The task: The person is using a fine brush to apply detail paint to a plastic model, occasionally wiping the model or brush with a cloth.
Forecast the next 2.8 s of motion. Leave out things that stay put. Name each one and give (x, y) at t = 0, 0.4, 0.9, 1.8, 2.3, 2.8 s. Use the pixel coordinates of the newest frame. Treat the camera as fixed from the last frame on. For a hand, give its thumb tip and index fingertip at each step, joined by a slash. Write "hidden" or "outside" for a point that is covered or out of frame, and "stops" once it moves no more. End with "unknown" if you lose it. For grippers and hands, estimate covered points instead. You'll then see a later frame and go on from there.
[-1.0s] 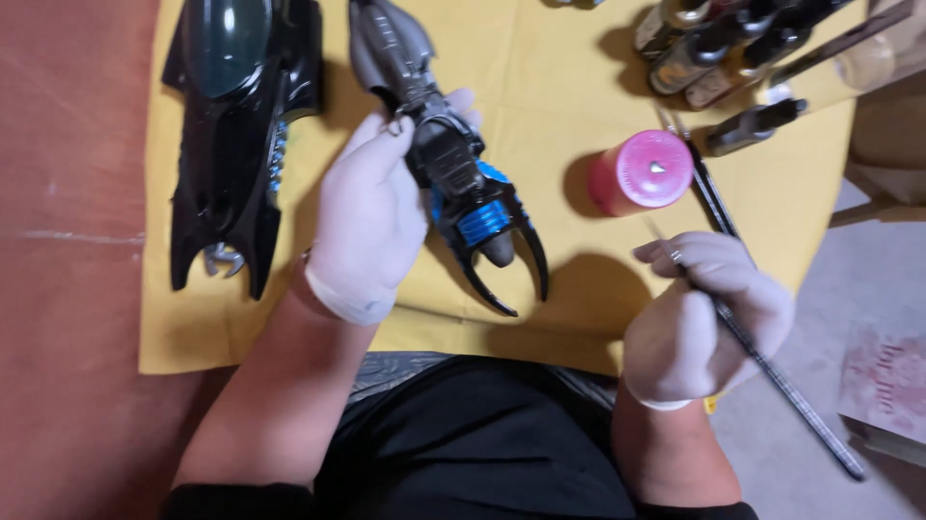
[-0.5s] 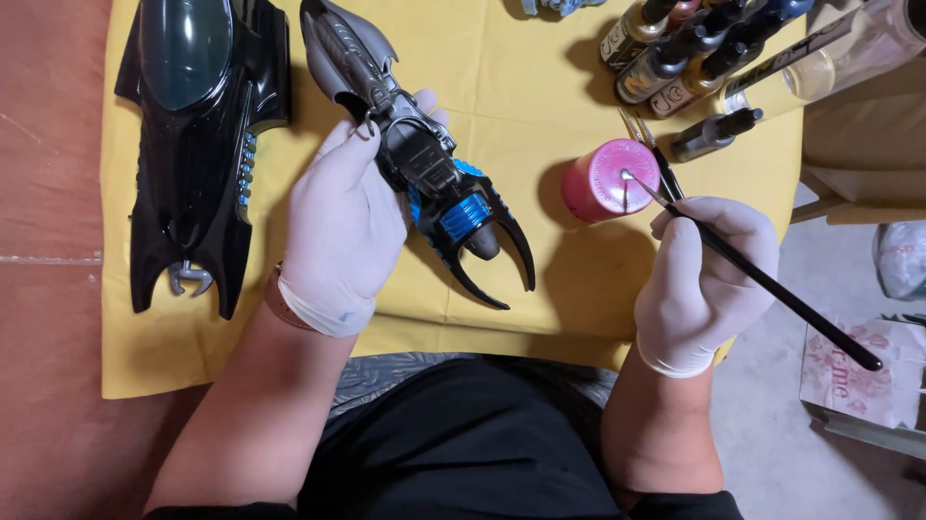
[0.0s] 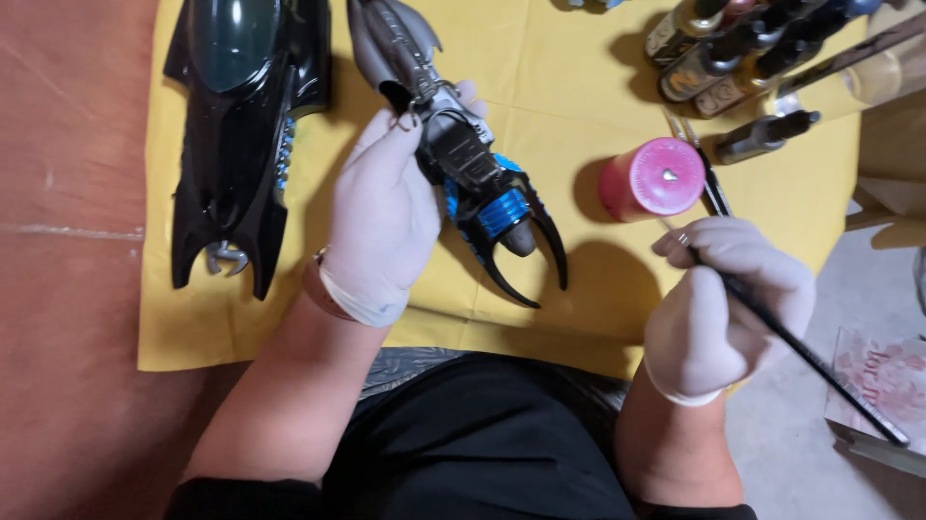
fine paintbrush with long black handle: (784, 334) (675, 335) (643, 364) (628, 353) stops
right hand: (693, 265)/(713, 265) (598, 287)/(622, 285) (576, 310)/(597, 307) (562, 286)/(575, 288) stops

